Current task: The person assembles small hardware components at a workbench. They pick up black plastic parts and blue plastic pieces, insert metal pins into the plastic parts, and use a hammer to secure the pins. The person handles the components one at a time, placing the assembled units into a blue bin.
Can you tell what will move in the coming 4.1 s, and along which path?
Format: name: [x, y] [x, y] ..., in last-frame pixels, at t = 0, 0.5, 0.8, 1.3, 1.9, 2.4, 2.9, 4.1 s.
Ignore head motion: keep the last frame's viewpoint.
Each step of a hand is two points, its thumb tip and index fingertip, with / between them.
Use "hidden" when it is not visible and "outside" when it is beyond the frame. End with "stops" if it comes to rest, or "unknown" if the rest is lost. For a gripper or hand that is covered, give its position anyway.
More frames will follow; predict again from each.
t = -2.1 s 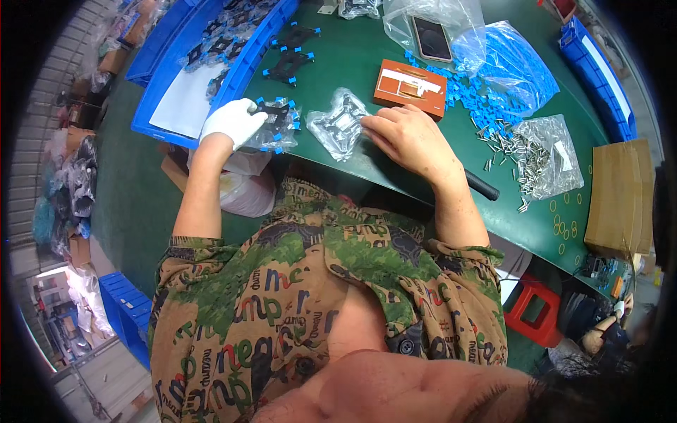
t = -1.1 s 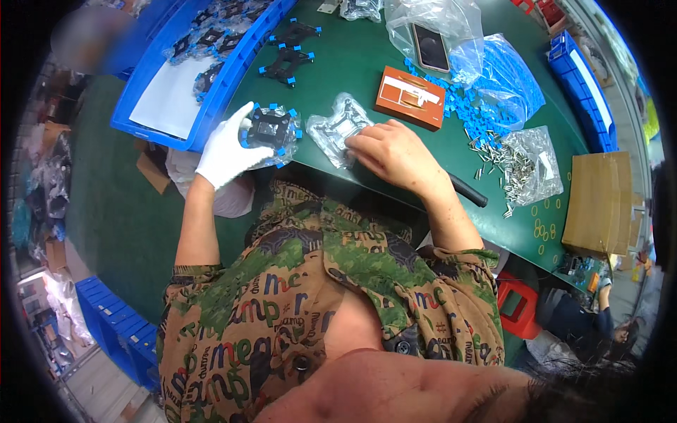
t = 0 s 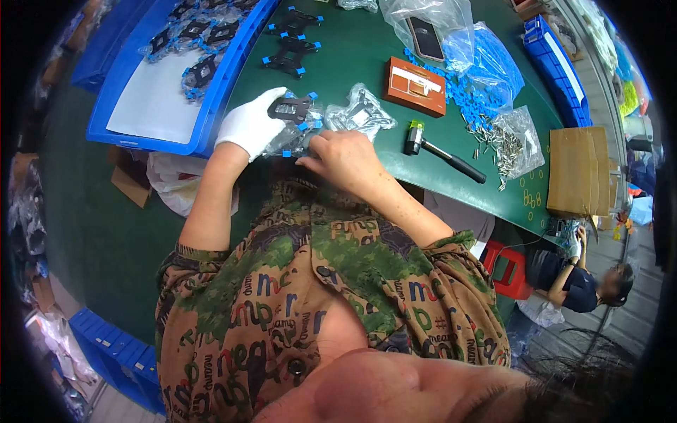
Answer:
black bracket with blue corner caps: [290, 109] [290, 111] [284, 104] [290, 90] [295, 99] stops
left hand: [278, 123]/[281, 90] [277, 124]/[281, 92] [275, 117]/[276, 88] [285, 100]/[284, 76] [284, 122]/[276, 97] [265, 128]/[261, 112] [265, 124]/[262, 115] [259, 96]/[260, 72]
right hand: [305, 163]/[324, 153] [302, 161]/[320, 154] [302, 164]/[313, 149] [306, 141]/[317, 133] [327, 151]/[332, 146] [327, 135]/[330, 131] [331, 122]/[334, 117] [295, 76]/[293, 72]

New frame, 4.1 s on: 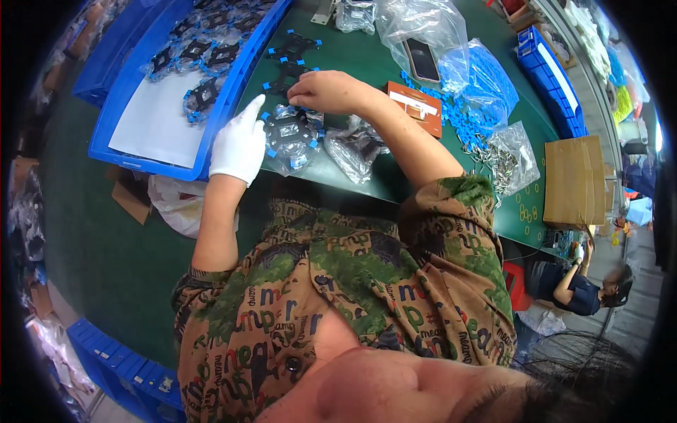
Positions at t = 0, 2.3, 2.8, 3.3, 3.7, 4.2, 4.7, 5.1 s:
black bracket with blue corner caps: [288, 77] [288, 77] [288, 77] [288, 77] [288, 77] [288, 77] [293, 79] [257, 50]
small clear plastic sleeve: hidden hidden hidden hidden hidden [417, 37] [423, 64] [288, 99]
left hand: [259, 121]/[260, 98] [276, 117]/[258, 89] [276, 113]/[259, 86] [272, 109]/[256, 85] [257, 109]/[249, 89] [253, 118]/[248, 102] [287, 79]/[280, 56] [247, 52]/[232, 39]
right hand: [294, 102]/[292, 98] [287, 99]/[288, 96] [289, 92]/[290, 88] [368, 78]/[369, 71] [430, 61]/[424, 60] [406, 40]/[410, 39] [431, 64]/[420, 60] [306, 126]/[302, 116]

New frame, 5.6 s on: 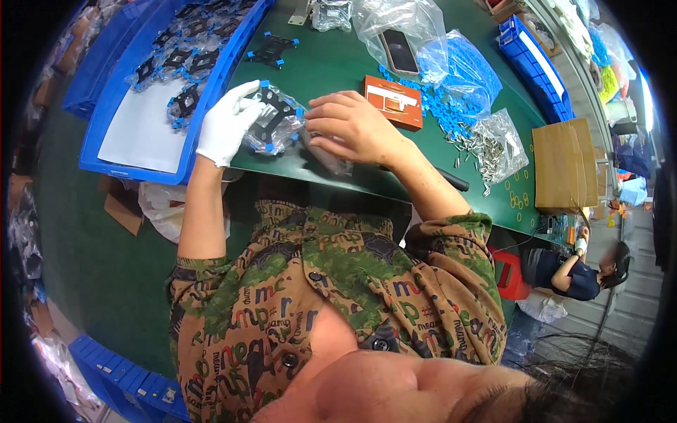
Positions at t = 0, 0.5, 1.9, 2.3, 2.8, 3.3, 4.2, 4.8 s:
black bracket with blue corner caps: [273, 109] [272, 113] [261, 127] [261, 127] [261, 127] hidden hidden hidden
black bracket with blue corner caps: [272, 50] [272, 50] [272, 50] [262, 61] [276, 57] [231, 63] [283, 103] [286, 105]
small clear plastic sleeve: hidden hidden [396, 29] [396, 30] [395, 44] [253, 122] hidden hidden
left hand: [258, 107]/[257, 87] [263, 103]/[267, 91] [243, 55]/[243, 45] [251, 48]/[251, 36] [264, 50]/[268, 34] [230, 63]/[227, 39] [278, 100]/[284, 81] [274, 97]/[272, 75]
right hand: [315, 144]/[310, 127] [340, 142]/[336, 133] [396, 30]/[399, 27] [401, 38]/[403, 39] [412, 29]/[392, 23] [270, 136]/[258, 126] [332, 141]/[328, 133] [334, 140]/[329, 132]

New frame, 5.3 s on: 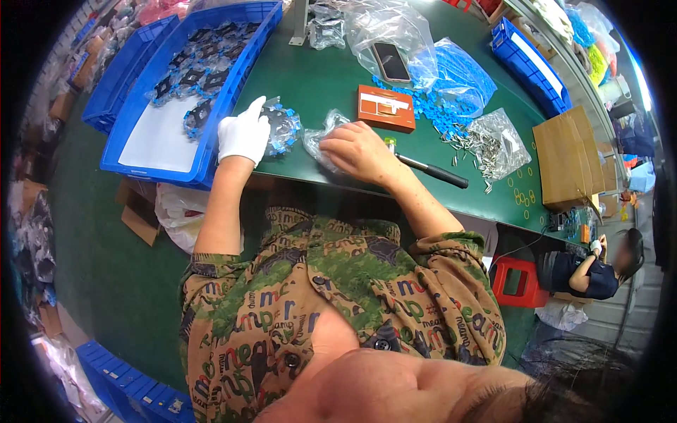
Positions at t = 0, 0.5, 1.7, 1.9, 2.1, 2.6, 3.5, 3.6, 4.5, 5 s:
left hand: [263, 118]/[262, 100] [265, 116]/[264, 100] [270, 117]/[277, 109] [270, 116]/[276, 110] [270, 117]/[275, 108] [271, 119]/[271, 107] [251, 136]/[255, 127] [251, 138]/[254, 129] [262, 145]/[257, 139] [264, 141]/[258, 138]

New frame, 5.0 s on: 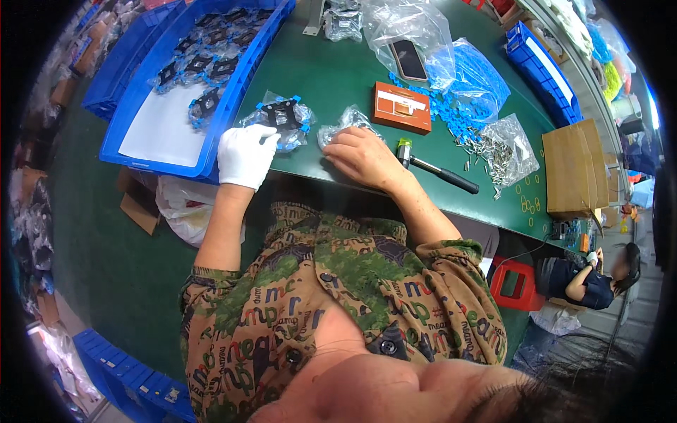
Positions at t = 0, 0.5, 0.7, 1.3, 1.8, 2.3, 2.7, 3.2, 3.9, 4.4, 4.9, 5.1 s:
black bracket with blue corner caps: [280, 115] [282, 118] [282, 119] [287, 118] [293, 118] [295, 122] [309, 122] [310, 39] [149, 84] [170, 93] stops
stack of blue-capped brackets and plastic sleeves: [282, 124] [282, 124] [282, 124] [284, 124] [282, 124] [281, 126] [285, 126] [253, 64] [153, 91] [170, 95] stops
left hand: [275, 137]/[269, 133] [280, 141]/[275, 135] [281, 143]/[276, 139] [276, 127]/[270, 117] [273, 128]/[265, 117] [272, 121]/[272, 89] [267, 125]/[261, 93] [215, 76]/[222, 60] [163, 105]/[155, 102] [167, 88]/[162, 86] [274, 138]/[278, 128] [306, 162]/[324, 161]
right hand: [332, 161]/[330, 152] [332, 160]/[330, 152] [332, 159]/[330, 152] [333, 166]/[330, 157] [336, 171]/[332, 162] [353, 177]/[349, 167] [369, 179]/[367, 168] [368, 182]/[367, 173] [371, 178]/[369, 171] [365, 161]/[365, 154] [350, 147]/[351, 141] [354, 140]/[354, 134]

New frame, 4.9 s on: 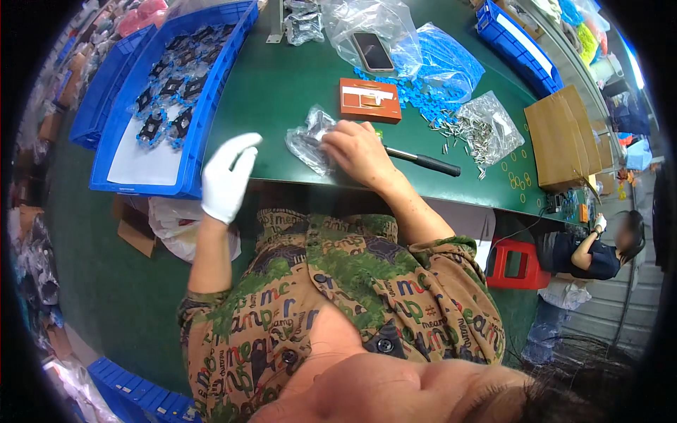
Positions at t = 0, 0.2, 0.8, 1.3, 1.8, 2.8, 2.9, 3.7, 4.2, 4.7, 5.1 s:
small clear plastic sleeve: [313, 139] [311, 139] [316, 138] [384, 46] [366, 46] hidden hidden hidden hidden hidden hidden
plain black X-shaped bracket: [314, 142] [312, 144] [304, 157] [288, 158] [287, 169] [365, 189] [366, 190] [360, 195] [354, 194] [347, 189] [346, 190]
small metal pins: hidden hidden hidden hidden hidden hidden hidden [413, 129] [358, 177] [348, 173] [345, 177]
left hand: [252, 151]/[254, 141] [288, 170]/[306, 166] [302, 160]/[306, 149] [268, 149]/[281, 138] [270, 162]/[277, 146] [355, 179]/[364, 171] [356, 180]/[364, 172] [350, 185]/[357, 177] [350, 186]/[353, 183] [345, 184]/[345, 179] [340, 188]/[339, 185]
right hand: [329, 149]/[329, 142] [332, 141]/[331, 135] [335, 149]/[337, 145] [390, 65]/[388, 60] [373, 54]/[371, 42] [417, 136]/[415, 134] [416, 135]/[415, 133] [411, 134]/[411, 131] [365, 173]/[364, 177] [354, 176]/[352, 176] [351, 182]/[347, 170]

